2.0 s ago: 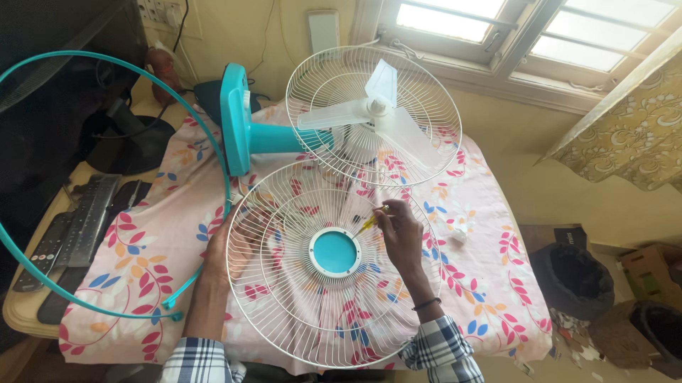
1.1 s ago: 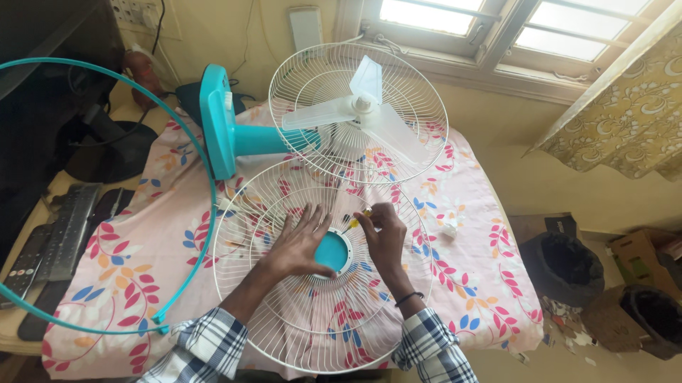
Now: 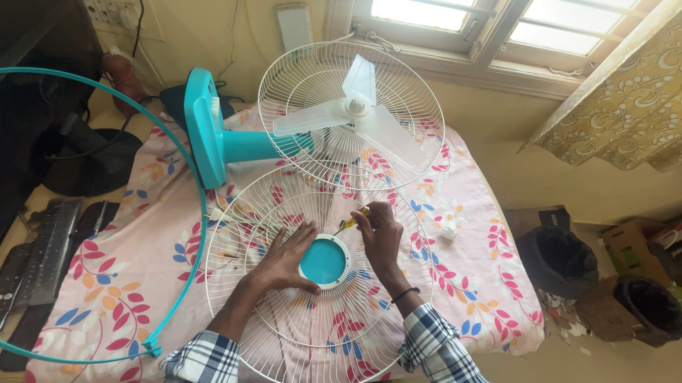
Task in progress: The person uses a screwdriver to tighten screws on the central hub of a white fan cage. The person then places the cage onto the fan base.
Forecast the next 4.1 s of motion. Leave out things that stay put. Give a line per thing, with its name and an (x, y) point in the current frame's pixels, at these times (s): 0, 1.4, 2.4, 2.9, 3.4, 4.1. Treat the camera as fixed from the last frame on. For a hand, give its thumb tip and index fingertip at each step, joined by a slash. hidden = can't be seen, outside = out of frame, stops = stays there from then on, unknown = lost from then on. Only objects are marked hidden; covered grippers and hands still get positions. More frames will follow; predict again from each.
yellow-handled screwdriver: (352, 221) (339, 230) stops
right hand: (355, 213)/(367, 209) (340, 225)/(342, 209) (342, 223)/(341, 203) (342, 224)/(335, 210) (344, 223)/(343, 205) (341, 225)/(343, 211)

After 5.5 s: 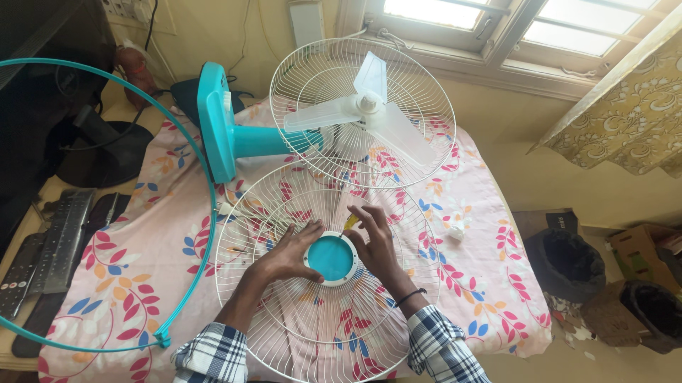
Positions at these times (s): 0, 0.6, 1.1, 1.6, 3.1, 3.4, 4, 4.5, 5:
left hand: (320, 287)/(321, 227) (324, 283)/(322, 229) (313, 243)/(322, 232) stops
right hand: (347, 231)/(351, 207) (355, 227)/(353, 210) (356, 227)/(360, 209) (350, 229)/(354, 218) (354, 227)/(356, 218) (359, 223)/(360, 209) (357, 224)/(359, 211) (348, 233)/(353, 217) (356, 225)/(352, 209)

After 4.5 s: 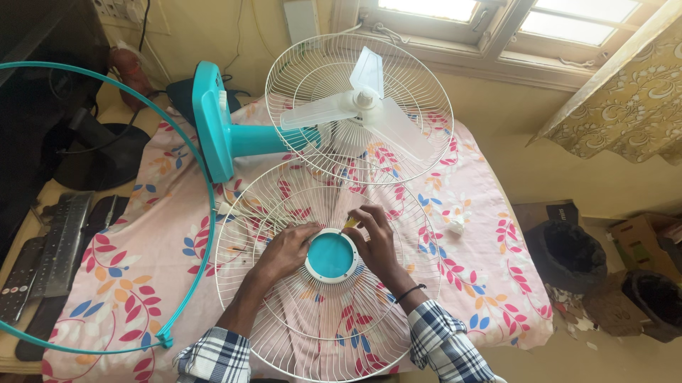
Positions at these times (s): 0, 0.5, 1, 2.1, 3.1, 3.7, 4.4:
left hand: (313, 241)/(321, 228) (312, 241)/(321, 228) (313, 241)/(320, 229) (312, 241)/(320, 227) (310, 232)/(319, 219) (320, 229)/(321, 226) (320, 228)/(320, 222)
right hand: (346, 228)/(351, 212) (354, 220)/(350, 203) (355, 218)/(353, 200) (349, 226)/(352, 206) (345, 224)/(349, 210) (361, 215)/(359, 200) (357, 216)/(355, 200)

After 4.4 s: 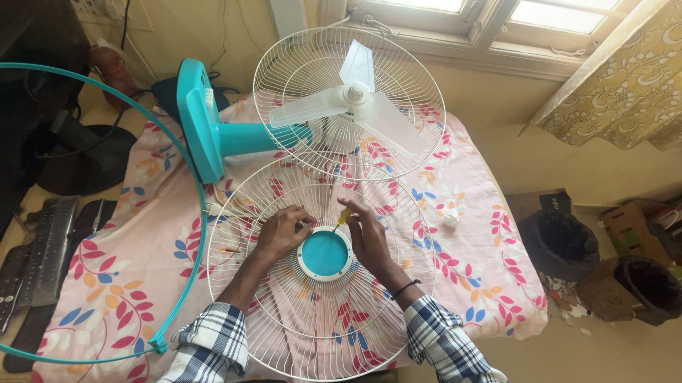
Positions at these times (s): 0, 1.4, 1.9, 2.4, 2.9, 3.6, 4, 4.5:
right hand: (349, 218)/(345, 201) (342, 223)/(343, 211) (342, 222)/(337, 205) (346, 217)/(350, 201) (343, 223)/(340, 211) (346, 218)/(338, 208) (348, 217)/(350, 205) (340, 227)/(340, 214)

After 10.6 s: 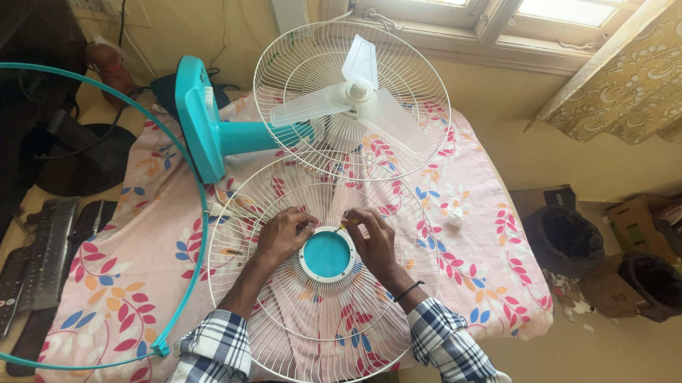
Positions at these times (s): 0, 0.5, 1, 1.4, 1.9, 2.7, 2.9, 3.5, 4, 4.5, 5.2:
yellow-handled screwdriver: (344, 226) (344, 221) (343, 220) (349, 218) (369, 209) (346, 225) (344, 225) (344, 230) (352, 235) (360, 230) (360, 230)
left hand: (314, 232)/(315, 224) (314, 231)/(316, 224) (322, 233)/(315, 227) (325, 232)/(328, 227) (329, 233)/(326, 229) (324, 229)/(327, 230) (324, 227)/(327, 226) (323, 227)/(321, 225) (327, 235)/(326, 220) (326, 236)/(330, 225) (323, 229)/(325, 223)
right hand: (344, 222)/(348, 211) (342, 227)/(346, 209) (343, 228)/(348, 209) (355, 216)/(358, 203) (363, 211)/(372, 199) (349, 229)/(345, 214) (346, 230)/(343, 217) (325, 237)/(327, 225) (338, 229)/(337, 225) (411, 225)/(412, 218) (435, 232)/(433, 228)

